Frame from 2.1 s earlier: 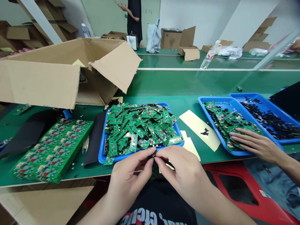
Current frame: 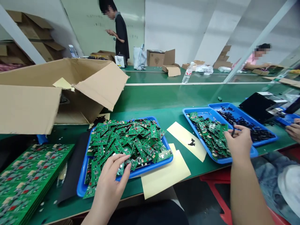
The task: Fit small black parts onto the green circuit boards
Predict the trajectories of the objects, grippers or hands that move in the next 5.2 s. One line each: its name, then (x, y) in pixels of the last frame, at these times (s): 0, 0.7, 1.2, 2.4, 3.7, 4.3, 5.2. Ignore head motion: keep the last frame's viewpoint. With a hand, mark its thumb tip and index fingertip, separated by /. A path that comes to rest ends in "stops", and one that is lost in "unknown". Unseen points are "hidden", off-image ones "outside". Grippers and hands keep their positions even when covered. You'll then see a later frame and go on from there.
small green circuit board: hidden (128, 142) (142, 161) (137, 177) (131, 176) (138, 184) (126, 180)
thin black adhesive strip: (233, 133) (232, 133) (160, 166) (165, 173) (156, 182) (152, 183) (150, 182)
left hand: (129, 165)/(129, 157) (122, 149)/(121, 151) (133, 168)/(130, 170) (143, 177)/(136, 174) (145, 176)/(140, 166) (150, 184)/(147, 175) (142, 176)/(140, 173)
right hand: (225, 132)/(233, 127) (221, 134)/(234, 127) (149, 165)/(153, 151) (157, 170)/(153, 169) (148, 184)/(141, 181) (154, 177)/(152, 182) (153, 178)/(153, 184)

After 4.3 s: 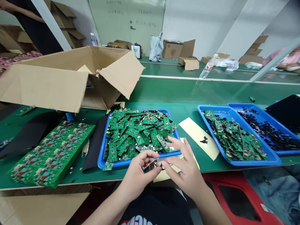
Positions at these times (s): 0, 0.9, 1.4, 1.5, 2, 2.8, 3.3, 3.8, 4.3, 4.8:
small green circuit board: (150, 165) (140, 159) (138, 156) (140, 159) (152, 169) (152, 168) (153, 164) (155, 162) (156, 163) (156, 165)
thin black adhesive strip: (164, 166) (162, 166) (169, 155) (169, 155) (156, 157) (154, 154) (156, 153) (157, 157) (160, 163) (164, 171)
left hand: (162, 167)/(159, 160) (155, 159)/(153, 156) (149, 153)/(149, 152) (147, 152)/(149, 149) (156, 158)/(161, 151) (157, 154)/(161, 156) (156, 155)/(157, 169) (157, 158)/(156, 174) (161, 167)/(170, 161) (154, 165)/(163, 151)
right hand: (166, 162)/(163, 166) (165, 162)/(165, 167) (173, 158)/(171, 162) (174, 158)/(171, 163) (162, 157)/(159, 163) (160, 156)/(157, 161) (163, 153)/(158, 157) (164, 155)/(158, 159) (167, 169)/(156, 157) (169, 167)/(162, 155)

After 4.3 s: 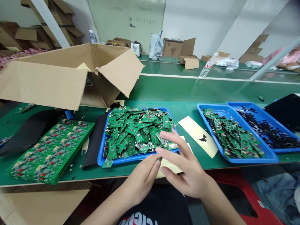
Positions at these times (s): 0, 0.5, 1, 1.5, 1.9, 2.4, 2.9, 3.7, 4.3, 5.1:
small green circuit board: (155, 160) (155, 161) (154, 165) (153, 171) (151, 168) (153, 163) (155, 164) (149, 174) (153, 166) (155, 164)
thin black adhesive strip: (159, 160) (163, 167) (157, 164) (156, 171) (155, 165) (155, 163) (156, 162) (157, 160) (170, 169) (158, 164)
left hand: (160, 164)/(169, 159) (153, 162)/(162, 147) (155, 164)/(156, 156) (157, 171)/(157, 163) (155, 167)/(157, 161) (156, 170)/(157, 154) (153, 161)/(157, 150) (157, 158)/(161, 177) (161, 169)/(167, 154) (155, 166)/(157, 157)
right hand: (166, 165)/(155, 153) (168, 164)/(161, 152) (160, 169)/(162, 170) (159, 174)/(159, 177) (159, 169)/(156, 173) (160, 165)/(157, 169) (160, 158)/(158, 149) (163, 155)/(161, 161) (185, 170)/(178, 135) (162, 166)/(161, 167)

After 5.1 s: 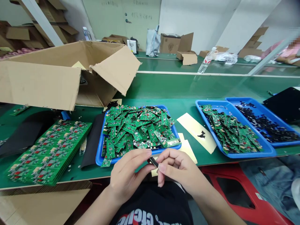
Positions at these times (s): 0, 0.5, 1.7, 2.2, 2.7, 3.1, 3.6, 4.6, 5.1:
small green circuit board: (151, 162) (153, 161) (150, 162) (151, 158) (170, 147) hidden hidden hidden hidden
small green circuit board: hidden hidden hidden hidden hidden hidden hidden (145, 146) (142, 157)
thin black adhesive strip: (155, 162) (155, 160) (173, 156) (169, 164) (185, 146) (247, 129) (225, 135) (168, 150) (163, 153)
left hand: (152, 164)/(154, 155) (153, 166)/(156, 151) (147, 155)/(144, 152) (146, 150)/(142, 148) (168, 141)/(163, 138) (163, 115)/(160, 113) (162, 115)/(158, 111) (152, 147)/(153, 145) (154, 157)/(153, 163)
right hand: (159, 165)/(158, 165) (158, 163)/(157, 167) (162, 167)/(163, 155) (159, 164)/(163, 154) (179, 148)/(183, 141) (240, 126)/(250, 121) (235, 129)/(243, 124) (164, 147)/(159, 145) (159, 160)/(151, 159)

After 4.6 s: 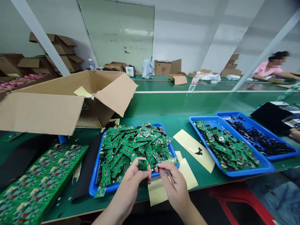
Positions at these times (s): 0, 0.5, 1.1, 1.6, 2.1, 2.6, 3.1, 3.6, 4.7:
small green circuit board: (143, 170) (141, 183) (139, 189) (145, 196) (146, 197) (145, 196) (149, 186) (152, 186) (148, 185)
thin black adhesive strip: (167, 173) (162, 177) (157, 181) (153, 181) (150, 179) (150, 178) (152, 180) (153, 185) (154, 193)
left hand: (151, 171)/(151, 168) (153, 182)/(152, 189) (153, 186)/(153, 182) (150, 183)/(157, 173) (150, 181)/(158, 178) (149, 179)/(153, 193) (151, 179)/(151, 199) (154, 184)/(155, 201) (150, 187)/(151, 173)
right hand: (162, 170)/(157, 168) (158, 186)/(149, 185) (162, 184)/(161, 191) (158, 184)/(154, 193) (158, 183)/(155, 190) (158, 182)/(154, 187) (158, 178)/(155, 181) (159, 179)/(150, 183) (158, 202)/(159, 215)

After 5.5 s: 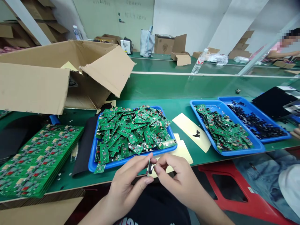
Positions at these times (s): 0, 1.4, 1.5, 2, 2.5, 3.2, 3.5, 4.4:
small green circuit board: (149, 167) (147, 160) (149, 159) (146, 162) (148, 164) (150, 166) (149, 166) (147, 161)
thin black adhesive strip: (151, 167) (153, 163) (153, 165) (151, 166) (151, 167) (153, 166) (151, 165) (149, 161)
left hand: (150, 176)/(155, 156) (145, 163)/(152, 151) (143, 161)/(150, 154) (142, 162)/(149, 159) (141, 164)/(149, 162) (146, 166)/(150, 159) (147, 168)/(150, 160) (147, 167)/(156, 150)
right hand: (157, 168)/(159, 176) (169, 156)/(165, 172) (160, 167)/(157, 178) (153, 173)/(157, 182) (154, 173)/(156, 182) (156, 171)/(159, 183) (153, 174)/(156, 182) (153, 161)/(157, 175)

